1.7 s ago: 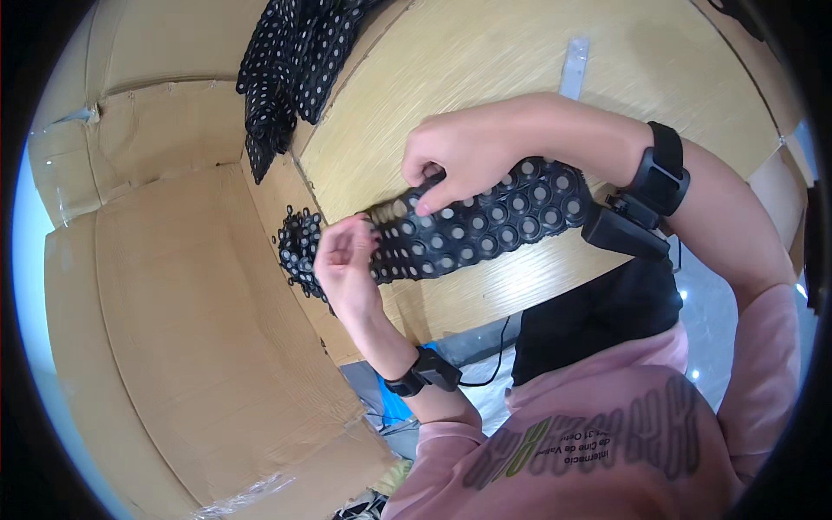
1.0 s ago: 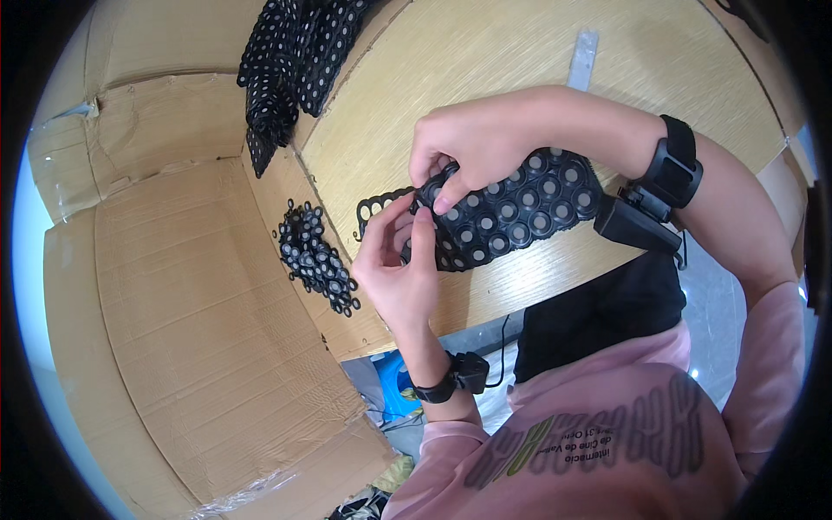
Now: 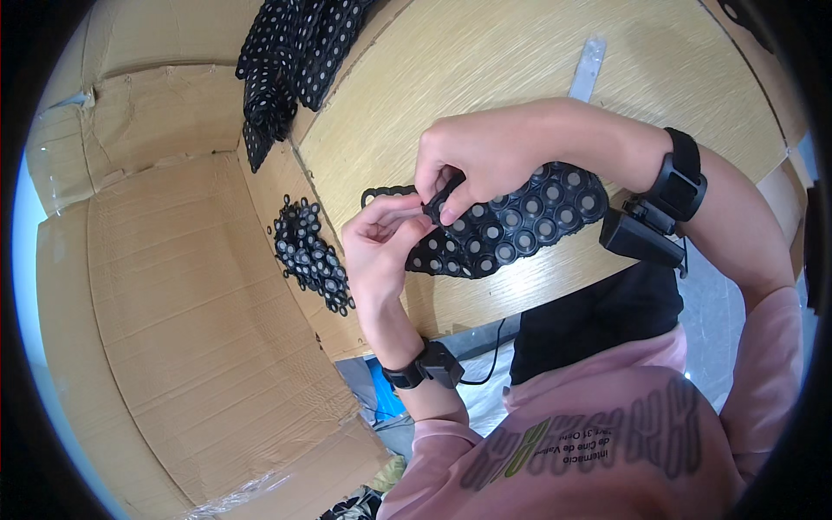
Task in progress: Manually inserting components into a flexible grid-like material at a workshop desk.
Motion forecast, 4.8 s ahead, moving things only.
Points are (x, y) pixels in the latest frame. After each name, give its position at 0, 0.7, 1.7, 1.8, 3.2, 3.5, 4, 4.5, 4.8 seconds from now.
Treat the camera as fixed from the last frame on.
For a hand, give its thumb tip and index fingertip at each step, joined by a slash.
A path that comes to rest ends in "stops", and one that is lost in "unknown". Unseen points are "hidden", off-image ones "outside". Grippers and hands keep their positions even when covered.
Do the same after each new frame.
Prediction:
small black rubber ring: (432, 212) (400, 228) (298, 274) (300, 273) hidden hidden hidden hidden hidden
small black rubber ring: hidden hidden hidden hidden (441, 207) (439, 212) (313, 256) hidden hidden
left hand: (419, 220)/(417, 197) (393, 237)/(384, 216) (300, 280)/(294, 272) (304, 278)/(299, 270) (433, 209)/(430, 197) (427, 208)/(430, 199) (312, 260)/(310, 253) (307, 276)/(298, 270) (429, 215)/(418, 198)
right hand: (453, 225)/(446, 214) (447, 214)/(453, 201) (468, 201)/(450, 188) (468, 197)/(451, 185) (462, 215)/(445, 206) (458, 215)/(448, 206) (457, 197)/(444, 183) (473, 189)/(463, 177) (465, 205)/(456, 194)

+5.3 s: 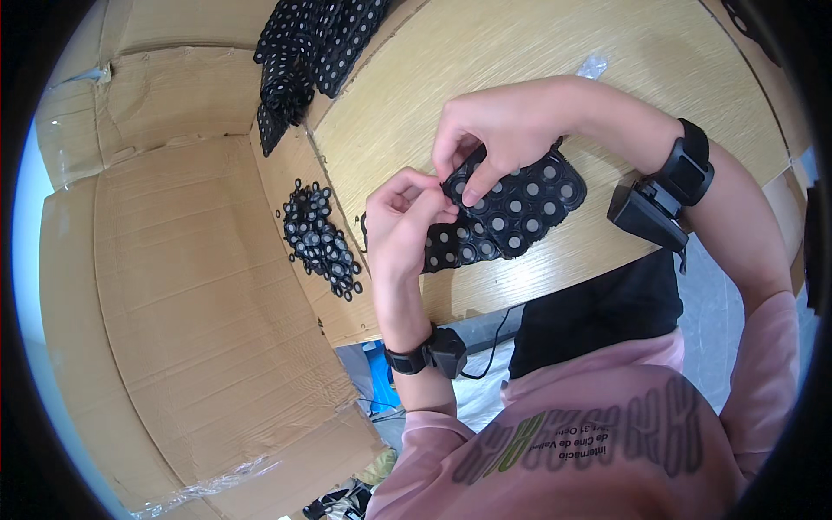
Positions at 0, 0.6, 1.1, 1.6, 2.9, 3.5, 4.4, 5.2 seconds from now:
black perforated rubber sheet: (481, 221) (479, 207) (482, 204) (490, 210) (482, 216) (476, 207) (475, 226) (477, 222)
small black rubber ring: (450, 198) (330, 243) hidden hidden hidden hidden hidden hidden
small black rubber ring: hidden hidden hidden (455, 170) (442, 202) (311, 257) hidden hidden
left hand: (439, 190)/(442, 182) (345, 220)/(345, 215) (306, 267)/(292, 257) (450, 184)/(441, 169) (429, 208)/(426, 192) (312, 265)/(306, 260) (437, 205)/(425, 196) (444, 217)/(439, 204)
right hand: (477, 205)/(459, 196) (481, 188)/(477, 174) (492, 181)/(487, 174) (473, 193)/(467, 180) (470, 202)/(453, 189) (479, 182)/(443, 176) (463, 201)/(454, 184) (465, 226)/(458, 210)

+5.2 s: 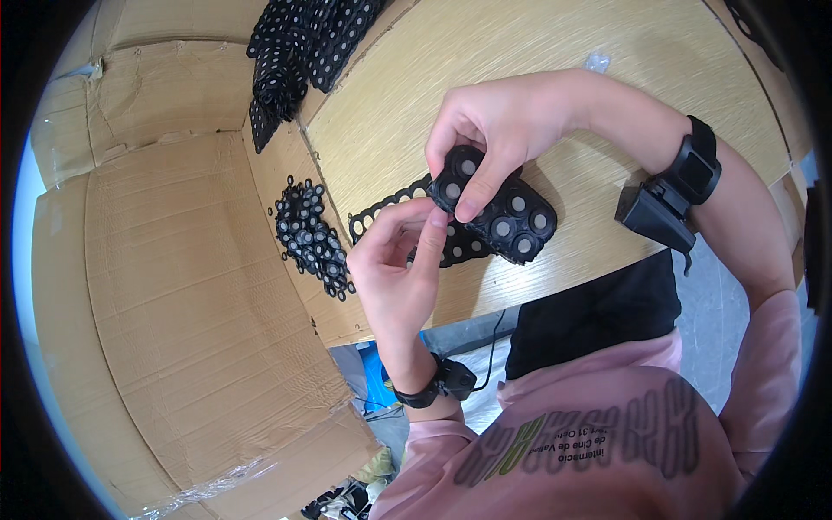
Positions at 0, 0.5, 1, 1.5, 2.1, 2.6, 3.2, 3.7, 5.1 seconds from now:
black perforated rubber sheet: (477, 221) (477, 223) (475, 229) (473, 228) (468, 226) (464, 225) (462, 212) (455, 217) (461, 240)
small black rubber ring: hidden hidden hidden (437, 204) (424, 220) (409, 232) (291, 262) hidden hidden
left hand: (442, 216)/(437, 202) (430, 221)/(427, 194) (429, 215)/(428, 195) (426, 208)/(430, 198) (410, 221)/(413, 211) (397, 239)/(399, 219) (292, 272)/(288, 263) (318, 258)/(312, 248) (423, 227)/(432, 224)
right hand: (465, 226)/(458, 209) (466, 227)/(457, 210) (463, 229)/(458, 218) (448, 216)/(455, 214) (450, 209)/(461, 210) (449, 209)/(467, 208) (429, 180)/(453, 178) (435, 185)/(448, 198) (440, 226)/(457, 222)

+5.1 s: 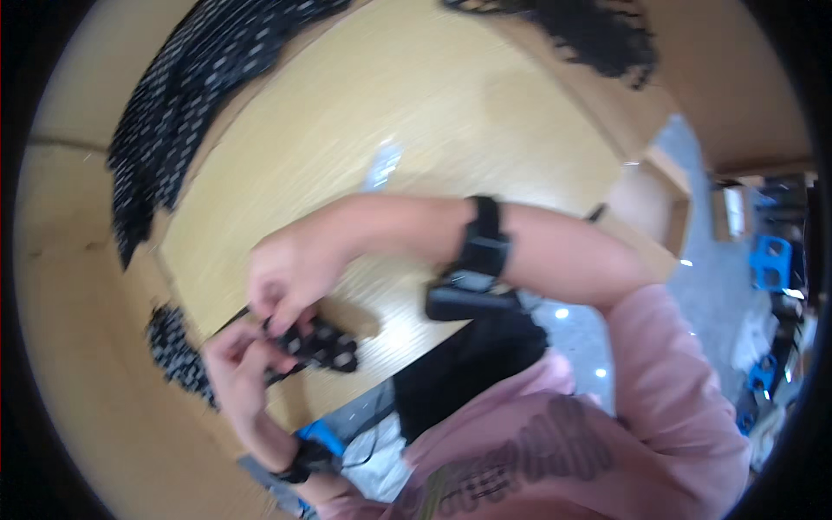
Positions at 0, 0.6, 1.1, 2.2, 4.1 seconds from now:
black perforated rubber sheet: (302, 346) (286, 344) (287, 331) (279, 300) (349, 290)
flat silver metal blade: (381, 169) hidden hidden (370, 195) (434, 166)
small black rubber ring: hidden (255, 331) (192, 379) hidden hidden
left hand: (268, 340)/(274, 336) (252, 341)/(252, 331) (197, 390)/(189, 378) (248, 355)/(211, 334) (286, 342)/(257, 318)
right hand: (278, 339)/(292, 331) (280, 306)/(290, 299) (279, 249)/(287, 246) (384, 191)/(346, 175) (424, 159)/(435, 156)

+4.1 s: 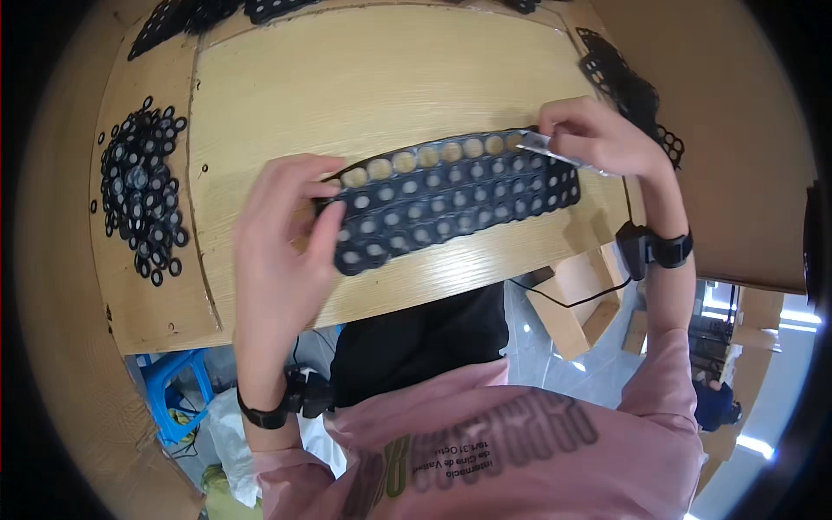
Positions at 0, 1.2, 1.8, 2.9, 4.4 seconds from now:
black perforated rubber sheet: (449, 199) (463, 209) (469, 197) (474, 191) (464, 193)
flat silver metal blade: (562, 153) (425, 208) (421, 223) (409, 225) (417, 201)
left hand: (333, 218)/(331, 170) (323, 207)/(309, 197) (324, 201)/(311, 193) (319, 201)/(308, 197) (351, 179)/(341, 167)
right hand: (553, 146)/(554, 149) (398, 185)/(418, 195) (388, 207)/(416, 194) (377, 206)/(396, 207) (396, 186)/(420, 187)

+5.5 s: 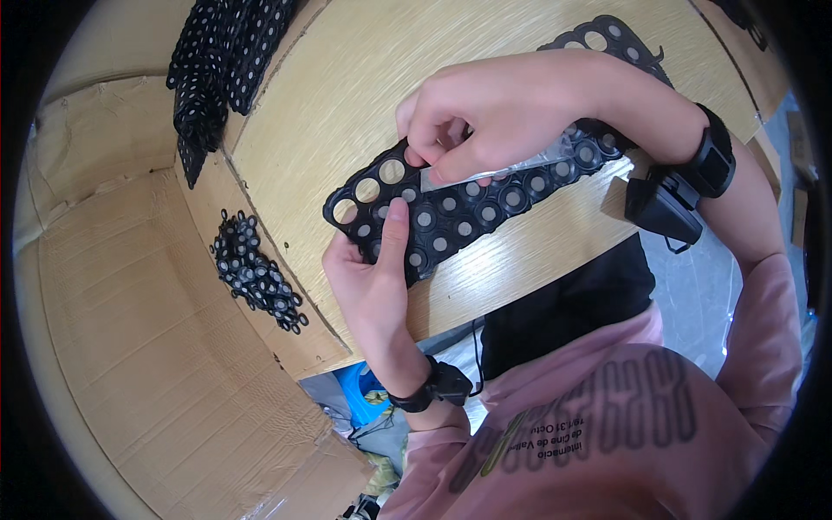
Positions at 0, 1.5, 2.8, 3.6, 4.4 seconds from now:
black perforated rubber sheet: (501, 169) (492, 167) (473, 176) (481, 172) (485, 175)
flat silver metal blade: (494, 169) (504, 159) (456, 166) (489, 159) (456, 163)
left hand: (397, 205)/(388, 193) (420, 206)/(384, 187) (408, 194)/(386, 187) (433, 195)/(409, 168) (432, 180)/(411, 167)
right hand: (443, 181)/(477, 163) (450, 174)/(486, 151) (433, 163)/(464, 151) (477, 157)/(510, 144) (477, 151)/(506, 143)

